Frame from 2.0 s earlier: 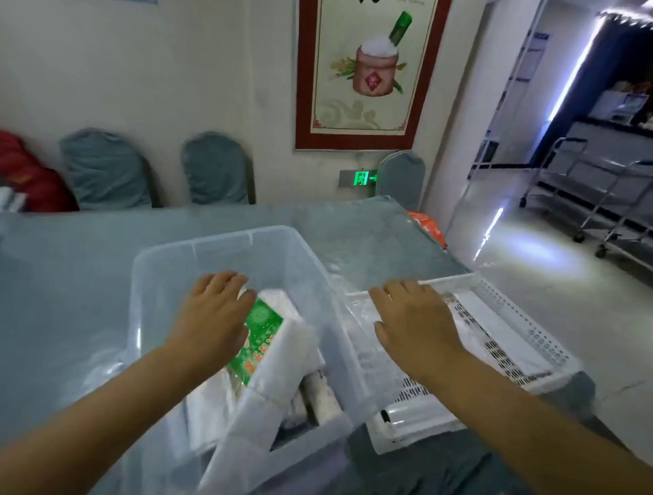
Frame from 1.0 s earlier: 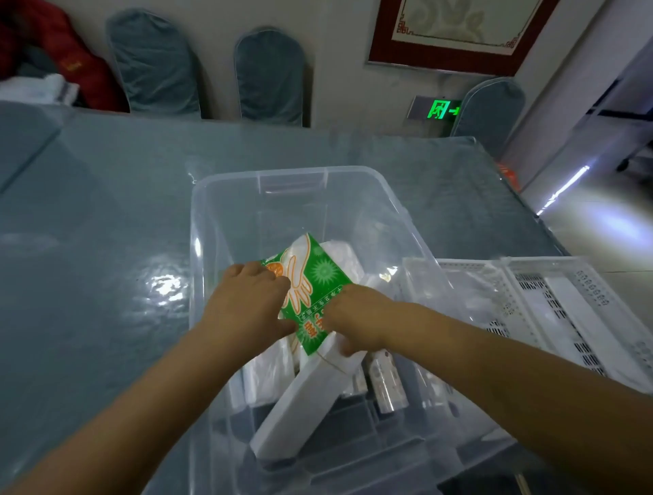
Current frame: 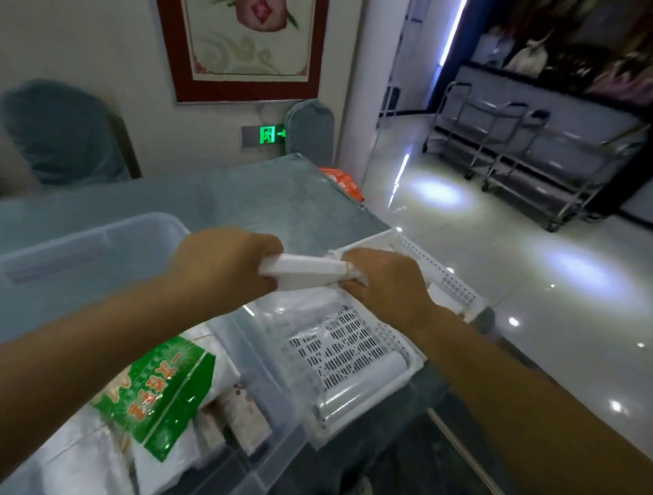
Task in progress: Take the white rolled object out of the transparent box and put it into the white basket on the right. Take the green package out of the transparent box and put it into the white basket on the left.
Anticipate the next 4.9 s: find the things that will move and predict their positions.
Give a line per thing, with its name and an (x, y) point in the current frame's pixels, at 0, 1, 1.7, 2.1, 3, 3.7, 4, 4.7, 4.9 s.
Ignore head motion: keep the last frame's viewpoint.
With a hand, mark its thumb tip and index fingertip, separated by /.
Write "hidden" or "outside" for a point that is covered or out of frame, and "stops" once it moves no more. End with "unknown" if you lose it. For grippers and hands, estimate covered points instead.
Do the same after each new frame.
long banded bundle of white bags: (326, 270) (467, 232) (441, 248) (426, 260) hidden hidden hidden hidden hidden
loose flat stack of white bags: (445, 299) (435, 272) (424, 259) (419, 261) (434, 266) (426, 238) hidden hidden hidden
green disposable glove packet: (153, 388) (153, 388) (153, 388) (153, 388) (153, 388) (153, 388) (153, 388) (134, 374) (49, 323)
left hand: (276, 277)/(278, 255) (421, 275)/(413, 277) (409, 259)/(404, 252) (406, 264)/(400, 256) (425, 274)/(413, 270) (301, 242)/(291, 240) (66, 377)/(49, 380) (2, 439)/outside (9, 401)/outside
right hand: (337, 280)/(343, 267) (462, 247)/(467, 245) (438, 256)/(442, 256) (427, 277)/(426, 256) (457, 262)/(452, 262) (334, 231)/(327, 233) (201, 271)/(200, 279) (136, 355)/(131, 349) (89, 314)/(71, 302)

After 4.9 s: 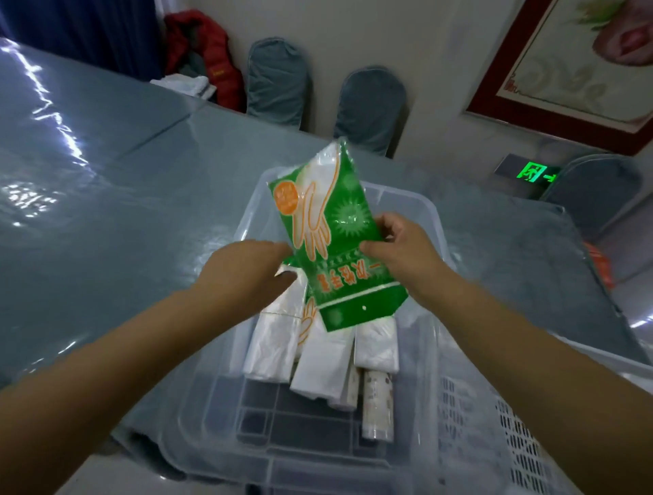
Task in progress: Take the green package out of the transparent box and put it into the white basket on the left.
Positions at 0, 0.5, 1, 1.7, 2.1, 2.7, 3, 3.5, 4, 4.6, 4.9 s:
green disposable glove packet: (335, 237) (311, 161) (307, 177) (299, 170) (312, 184) (366, 195) (481, 116) (637, 169) (614, 269) (640, 291) outside
green disposable glove packet: (307, 318) (307, 318) (310, 280) (368, 171) (518, 169) hidden outside outside outside outside outside
left hand: (296, 269)/(291, 249) (283, 184)/(283, 169) (275, 183)/(274, 182) (279, 177)/(281, 171) (303, 167)/(317, 155) (406, 63)/(439, 130) (510, 171)/(441, 142) (630, 260)/(601, 255) (555, 300)/(546, 296) outside/(522, 475) outside/(512, 484)
right hand: (359, 248)/(359, 233) (353, 245)/(349, 236) (324, 262)/(321, 258) (393, 181)/(391, 186) (442, 116)/(430, 113) (487, 129)/(501, 131) outside outside (600, 329)/(603, 313) (607, 351)/(612, 337) (611, 355)/(617, 344)

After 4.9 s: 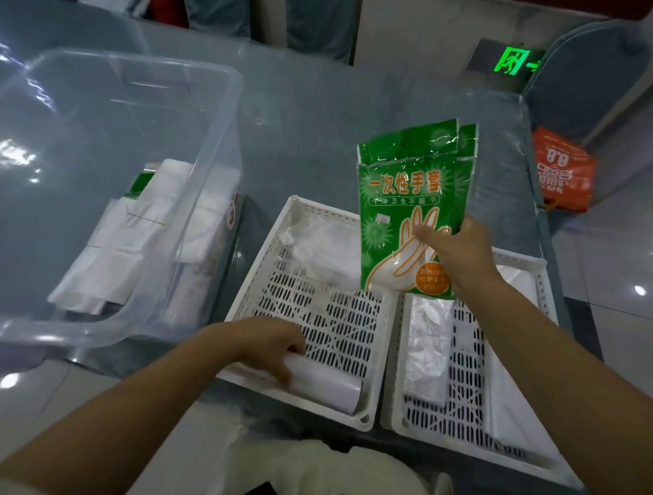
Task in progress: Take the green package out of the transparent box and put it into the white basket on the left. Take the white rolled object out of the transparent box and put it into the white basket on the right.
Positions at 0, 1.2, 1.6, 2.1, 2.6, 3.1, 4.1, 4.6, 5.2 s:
green disposable glove packet: (467, 158) (249, 278) hidden hidden hidden hidden hidden hidden hidden
green disposable glove packet: (410, 212) (292, 352) (295, 361) (295, 357) (296, 355) (297, 362) (294, 348) stops
roll of clear plastic film: (309, 380) (323, 279) stops
long banded bundle of white bags: (148, 223) (148, 223) (148, 223) (148, 223) (148, 223) (148, 223) (148, 223) (148, 223) (133, 239)
left hand: (297, 381)/(303, 360) (261, 355)/(272, 350) (262, 391)/(281, 361) (277, 409)/(302, 360) (276, 416)/(304, 371) (296, 408)/(295, 356) (135, 261)/(148, 231) outside outside
right hand: (410, 228)/(423, 216) (296, 344)/(294, 330) (297, 351)/(300, 332) (306, 376)/(302, 337) (323, 388)/(313, 340) (320, 404)/(308, 360) (207, 235)/(196, 229) (101, 172)/(111, 175) (126, 212)/(123, 209)

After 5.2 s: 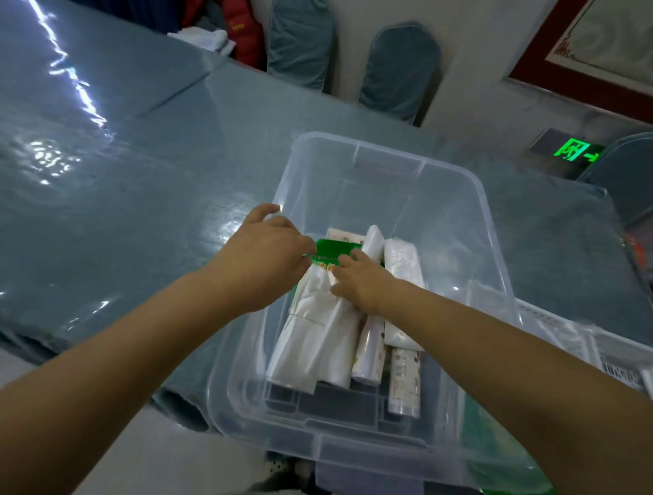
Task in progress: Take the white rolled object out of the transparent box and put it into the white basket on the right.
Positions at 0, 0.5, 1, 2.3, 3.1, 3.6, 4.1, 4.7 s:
long banded bundle of white bags: (345, 316) (446, 236) outside outside outside outside hidden hidden
left hand: (310, 249)/(318, 246) (416, 271)/(412, 231) outside outside outside outside outside outside
right hand: (351, 292)/(339, 285) (437, 237)/(441, 227) outside outside outside outside outside outside

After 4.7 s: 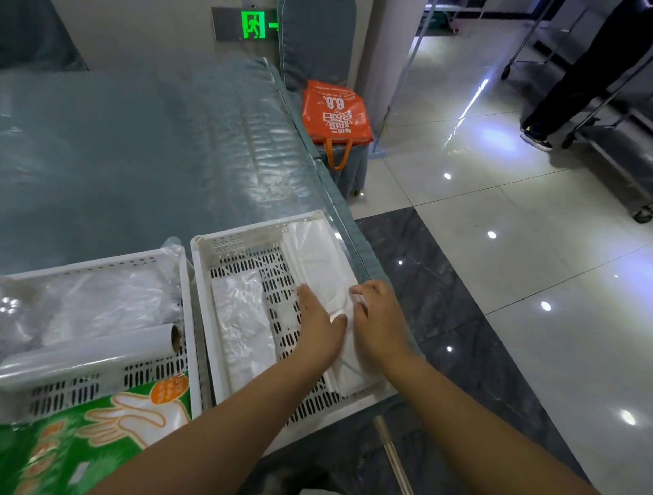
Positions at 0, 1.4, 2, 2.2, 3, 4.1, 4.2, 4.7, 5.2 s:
loose flat stack of white bags: (332, 296) (306, 306) stops
left hand: (339, 316)/(302, 283) (137, 279)/(136, 258) outside unknown
right hand: (359, 298)/(351, 288) (194, 231)/(175, 208) outside outside outside outside outside outside unknown

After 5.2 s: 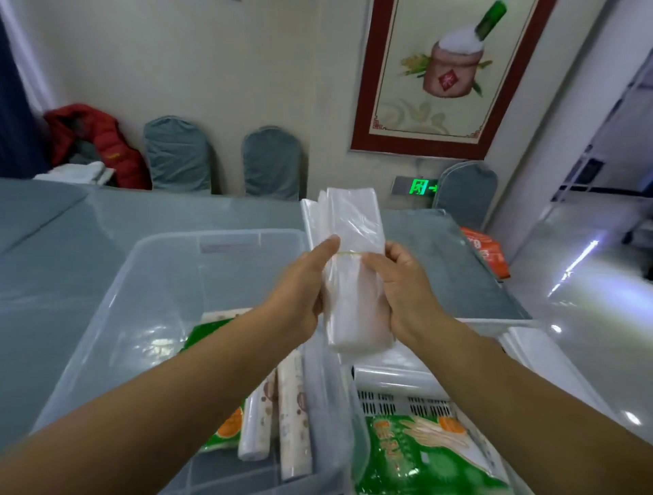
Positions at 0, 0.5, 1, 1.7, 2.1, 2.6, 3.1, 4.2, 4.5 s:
short banded bundle of white bags: (316, 230) (479, 288) (542, 354) hidden hidden hidden hidden hidden hidden
short banded bundle of white bags: (355, 267) (508, 323) (590, 383) (557, 398) (535, 403) (529, 410) (511, 374) hidden hidden
loose folded clear plastic bags: (546, 408) (546, 408) (521, 404) (524, 379) (511, 373) (513, 380) (550, 420) (537, 427) (533, 428)
left hand: (341, 245)/(350, 253) (538, 320)/(523, 306) (522, 420)/(544, 411) (519, 382)/(522, 395) (501, 380)/(513, 385) (510, 387)/(516, 394) (529, 425)/(533, 428) (544, 406)/(527, 364) (539, 406)/(525, 374)
right hand: (358, 259)/(358, 248) (521, 315)/(512, 312) (598, 374)/(596, 368) (556, 391)/(561, 382) (539, 401)/(538, 379) (534, 411)/(529, 390) (562, 395)/(545, 376) (563, 402)/(550, 379) (563, 400)/(549, 384)

